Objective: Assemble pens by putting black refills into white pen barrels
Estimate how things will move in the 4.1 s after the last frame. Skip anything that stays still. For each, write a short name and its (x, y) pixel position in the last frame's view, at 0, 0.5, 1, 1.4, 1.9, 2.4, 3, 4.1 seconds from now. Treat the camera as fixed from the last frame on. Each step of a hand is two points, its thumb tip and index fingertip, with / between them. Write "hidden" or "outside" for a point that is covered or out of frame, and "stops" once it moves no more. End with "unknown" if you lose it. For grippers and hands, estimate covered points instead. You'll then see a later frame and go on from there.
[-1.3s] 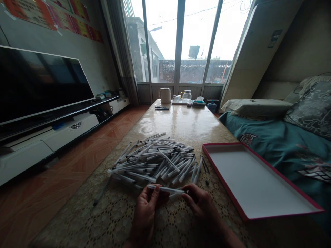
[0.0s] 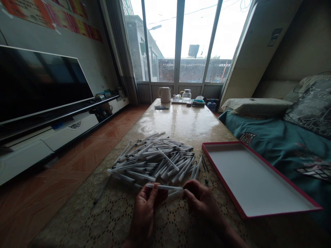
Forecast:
white pen barrel: (164, 187) (164, 188) (169, 194) (175, 208) (173, 195) hidden hidden (172, 199)
white pen barrel: (193, 172) (193, 172) (193, 172) (186, 187) (185, 180) (171, 201) (167, 201) (182, 187)
black pen refill: hidden (214, 166) (205, 161) hidden hidden hidden hidden hidden
left hand: (159, 185)/(159, 186) (158, 186)/(157, 185) (164, 198)/(168, 195) (169, 210)/(177, 208) (177, 210)/(184, 207) (171, 194)/(170, 195) (169, 192)/(168, 200) (164, 186)/(158, 174)
right hand: (184, 190)/(185, 194) (227, 168)/(229, 172) (209, 170)/(210, 170) (195, 185)/(188, 184) (194, 180)/(189, 180) (178, 201)/(178, 205) (179, 203)/(180, 210) (191, 194)/(189, 199)

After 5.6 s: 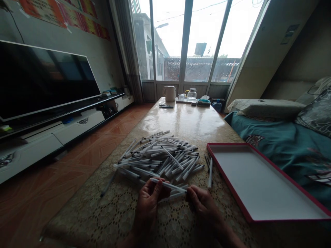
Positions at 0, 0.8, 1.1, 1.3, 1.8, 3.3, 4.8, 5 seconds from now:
white pen barrel: (169, 185) (169, 185) (170, 185) (169, 186) (169, 184) (168, 185) (154, 179) (170, 187)
black pen refill: hidden hidden hidden hidden hidden hidden (203, 173) (215, 162)
left hand: (163, 181)/(163, 181) (168, 183)/(167, 183) (168, 183)/(167, 183) (169, 184)/(168, 184) (167, 183)/(167, 183) (167, 183)/(167, 183) (154, 179)/(153, 177) (172, 188)/(171, 184)
right hand: (187, 189)/(190, 203) (187, 194)/(188, 199) (191, 188)/(191, 202) (189, 189)/(190, 202) (189, 188)/(187, 196) (188, 189)/(187, 198) (215, 177)/(213, 178) (227, 168)/(227, 168)

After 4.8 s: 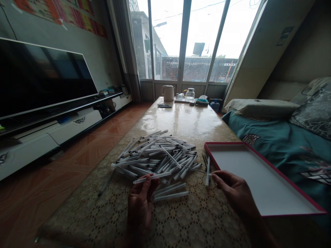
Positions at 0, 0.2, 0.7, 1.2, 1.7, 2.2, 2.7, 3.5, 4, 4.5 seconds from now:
white pen barrel: (153, 178) (168, 185) (176, 190) (183, 195) (176, 193) stops
white pen barrel: (208, 171) (208, 171) (208, 171) (208, 168) (195, 162) (176, 181) (168, 177) (178, 189) (196, 170) (179, 178)
black pen refill: (201, 172) (212, 160) (212, 157) hidden hidden hidden hidden hidden hidden hidden
left hand: (152, 178)/(151, 176) (170, 186)/(169, 183) (177, 197)/(181, 190) (175, 199)/(182, 198) (167, 197)/(174, 198) (170, 190)/(175, 178) (176, 179)/(174, 177) (175, 187)/(173, 196) (169, 175)/(169, 184) (174, 183)/(176, 178)
right hand: (213, 175)/(211, 176) (224, 166)/(224, 167) (218, 161)/(216, 160) (205, 177)/(208, 171) (205, 175)/(203, 172) (187, 185)/(185, 187) (181, 185)/(176, 185) (183, 195)/(187, 207) (201, 178)/(201, 183) (184, 185)/(184, 194)

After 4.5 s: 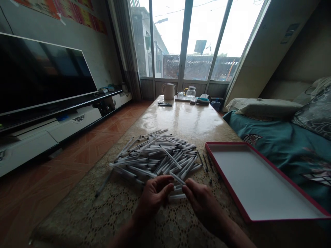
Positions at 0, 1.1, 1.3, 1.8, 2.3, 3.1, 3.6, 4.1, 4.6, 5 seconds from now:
white pen barrel: (179, 180) (169, 179) (169, 179) (168, 179) (169, 180) (168, 178) (163, 175) (173, 189) (171, 202) hidden
black pen refill: hidden hidden hidden hidden hidden hidden (184, 181) (211, 164) hidden hidden
left hand: (174, 185)/(176, 180) (165, 177)/(166, 177) (166, 177)/(166, 177) (166, 176)/(166, 177) (166, 177)/(166, 177) (166, 176)/(166, 176) (159, 172)/(159, 172) (176, 190)/(175, 187) (161, 176)/(160, 174) (187, 217)/(178, 203)
right hand: (184, 187)/(184, 197) (185, 188)/(185, 185) (190, 184)/(191, 198) (186, 188)/(185, 188) (188, 185)/(187, 196) (185, 187)/(184, 183) (193, 183)/(193, 187) (219, 170)/(223, 167) (202, 169)/(198, 167) (198, 162)/(193, 158)

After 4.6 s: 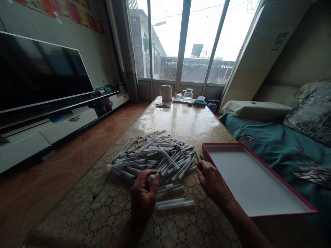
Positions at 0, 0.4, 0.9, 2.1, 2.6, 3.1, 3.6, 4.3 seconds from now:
white pen barrel: hidden hidden hidden (171, 180) (175, 200) (193, 190) (188, 179) (182, 181)
left hand: (160, 177)/(159, 174) (185, 215)/(176, 203) (170, 197)/(173, 193) (162, 175)/(162, 172) (171, 202)/(169, 205) (159, 188)/(153, 206) (156, 179)/(158, 179) (174, 186)/(174, 181)
right hand: (199, 170)/(196, 167) (195, 162)/(190, 159) (197, 165)/(194, 166) (185, 186)/(183, 189) (183, 202)/(187, 209) (193, 194)/(198, 201) (193, 185)/(193, 192) (188, 188)/(186, 194)

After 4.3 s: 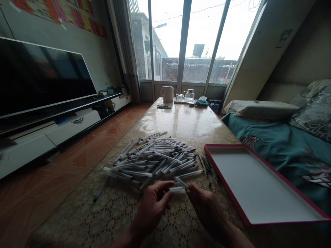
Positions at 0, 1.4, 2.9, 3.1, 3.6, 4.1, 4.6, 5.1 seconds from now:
white pen barrel: (183, 184) (168, 186) (168, 185) (168, 186) (167, 185) (166, 184) (165, 184) (170, 188)
black pen refill: hidden hidden hidden hidden hidden hidden (185, 188) (210, 159)
left hand: (174, 190)/(175, 184) (166, 182)/(166, 183) (166, 182)/(165, 183) (166, 182)/(165, 183) (166, 182)/(165, 183) (163, 180)/(163, 181) (162, 180)/(162, 181) (166, 184)/(164, 184)
right hand: (189, 192)/(187, 198) (187, 192)/(189, 205) (186, 192)/(186, 195) (189, 190)/(186, 201) (187, 193)/(185, 192) (187, 191)/(185, 191) (188, 189)/(189, 195) (221, 164)/(223, 167)

